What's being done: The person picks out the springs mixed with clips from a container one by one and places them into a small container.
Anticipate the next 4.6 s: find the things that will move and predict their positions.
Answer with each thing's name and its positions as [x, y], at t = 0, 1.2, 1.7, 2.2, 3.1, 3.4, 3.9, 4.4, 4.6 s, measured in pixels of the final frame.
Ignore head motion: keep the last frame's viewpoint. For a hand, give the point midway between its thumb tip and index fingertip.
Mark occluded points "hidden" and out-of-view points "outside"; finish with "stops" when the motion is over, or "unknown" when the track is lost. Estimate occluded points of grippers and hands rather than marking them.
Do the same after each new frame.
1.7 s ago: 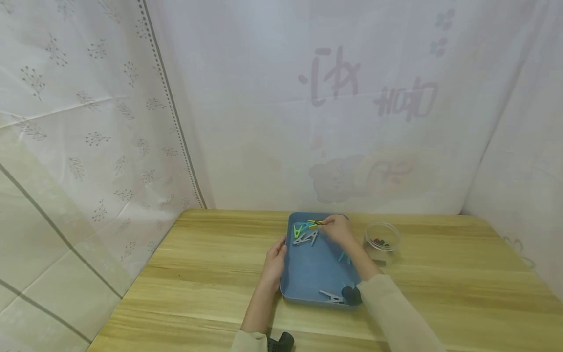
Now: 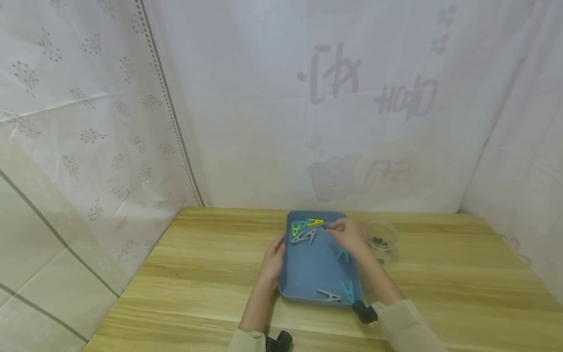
small dark metal spring: [326, 227] [332, 233] [334, 234] [336, 233] [340, 233] [340, 233] stops
right hand: [339, 231] [345, 237] [348, 238] [350, 238] [353, 237] [353, 237] stops

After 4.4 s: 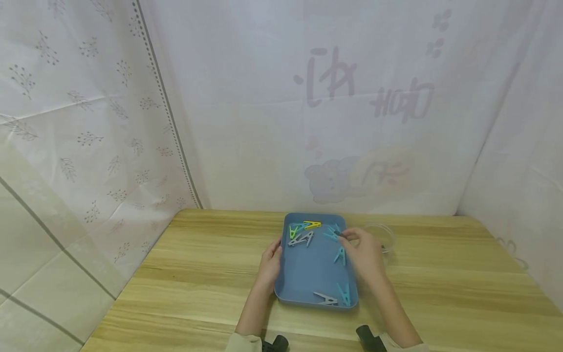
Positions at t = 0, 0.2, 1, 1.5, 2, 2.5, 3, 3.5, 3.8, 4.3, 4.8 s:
small dark metal spring: [339, 234] [340, 234] [346, 232] [349, 230] [351, 228] [355, 227] [359, 228] [363, 228] [366, 228] [371, 227] [375, 228]
right hand: [352, 237] [353, 237] [358, 235] [362, 233] [365, 232] [370, 232] [374, 233] [377, 233] [379, 233] [384, 232] [389, 234]

